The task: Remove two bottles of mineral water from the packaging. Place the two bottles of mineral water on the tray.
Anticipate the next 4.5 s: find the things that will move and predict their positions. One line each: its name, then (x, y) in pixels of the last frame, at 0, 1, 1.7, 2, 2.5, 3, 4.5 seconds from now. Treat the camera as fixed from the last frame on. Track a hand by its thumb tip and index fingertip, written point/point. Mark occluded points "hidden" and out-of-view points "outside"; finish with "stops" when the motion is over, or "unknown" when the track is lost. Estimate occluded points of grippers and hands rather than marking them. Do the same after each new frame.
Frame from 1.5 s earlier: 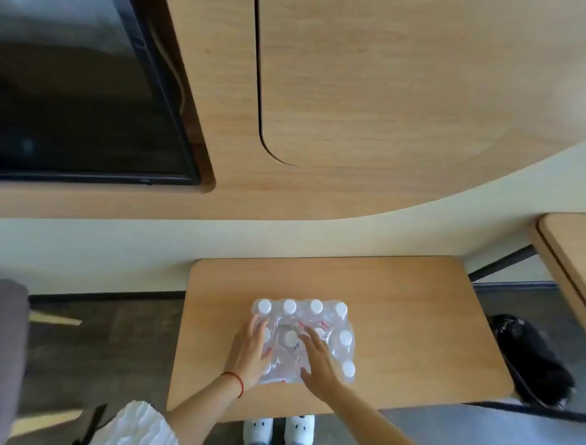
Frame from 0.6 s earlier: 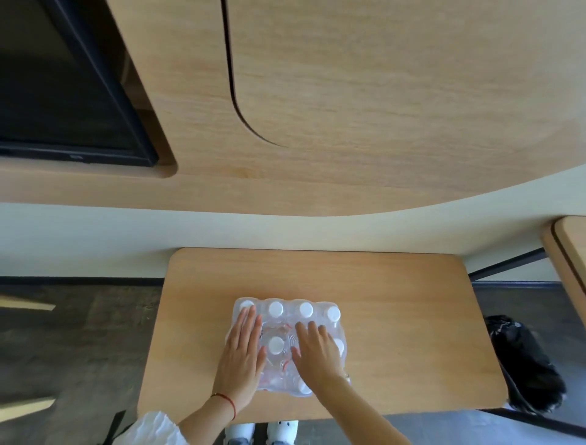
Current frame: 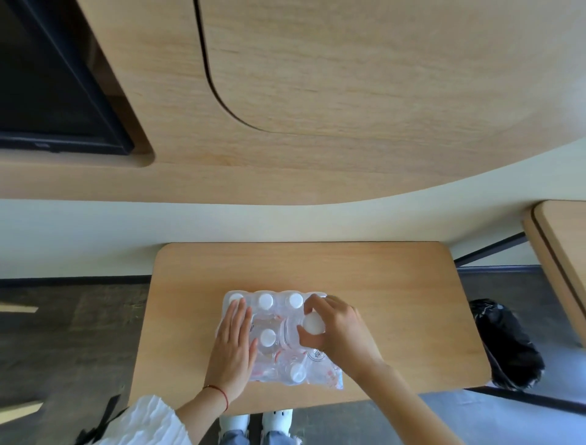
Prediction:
clear water bottle with white cap and red label: (305, 334) (245, 320) (236, 309) (235, 308) (311, 314) outside outside
clear water bottle with white cap and red label: (267, 346) (267, 346) (270, 345) (300, 332) (432, 394) outside outside
left hand: (256, 330)/(247, 314) (272, 349)/(270, 314) (260, 333)/(257, 302) (263, 337)/(258, 301) (341, 358)/(335, 310) outside outside
right hand: (299, 330)/(310, 315) (288, 311)/(278, 299) (267, 338)/(273, 318) (319, 299)/(311, 289) (512, 292)/(462, 308) outside outside

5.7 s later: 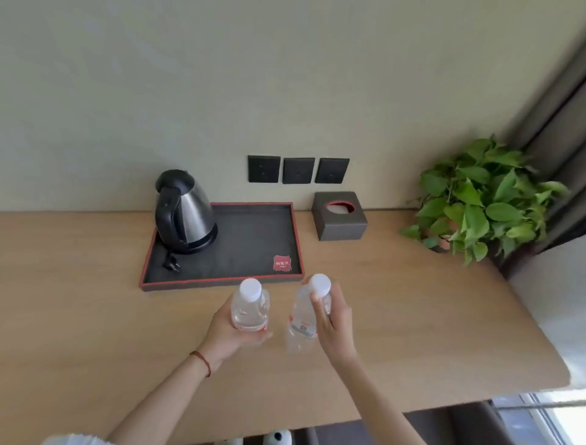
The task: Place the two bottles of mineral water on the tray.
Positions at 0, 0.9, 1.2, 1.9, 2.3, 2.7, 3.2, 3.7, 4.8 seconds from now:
clear water bottle with white cap and red label: (250, 310) (247, 293) (251, 287) (249, 285) (248, 285) (249, 286) (248, 284) (246, 279) (263, 189)
clear water bottle with white cap and red label: (307, 314) (300, 283) (295, 285) (244, 187) (238, 188) (237, 189) (233, 176) (233, 176) (234, 184)
left hand: (269, 338)/(258, 308) (269, 311)/(251, 269) (274, 288)/(267, 270) (265, 287)/(260, 273) (265, 287)/(262, 274) (265, 288)/(261, 273) (266, 294)/(259, 277) (259, 297)/(256, 268) (239, 168)/(239, 160)
right hand: (313, 289)/(311, 296) (295, 281)/(300, 269) (293, 264)/(311, 260) (242, 169)/(244, 165) (237, 164)/(234, 161) (239, 164)/(235, 160) (235, 268)/(252, 263) (236, 271)/(249, 262) (263, 169)/(264, 163)

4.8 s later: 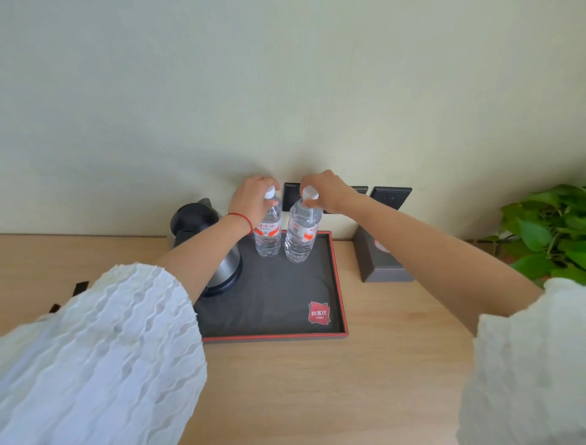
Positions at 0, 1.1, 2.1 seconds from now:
right hand: (305, 203)/(304, 193) (294, 189)/(305, 194) (293, 204)/(305, 188)

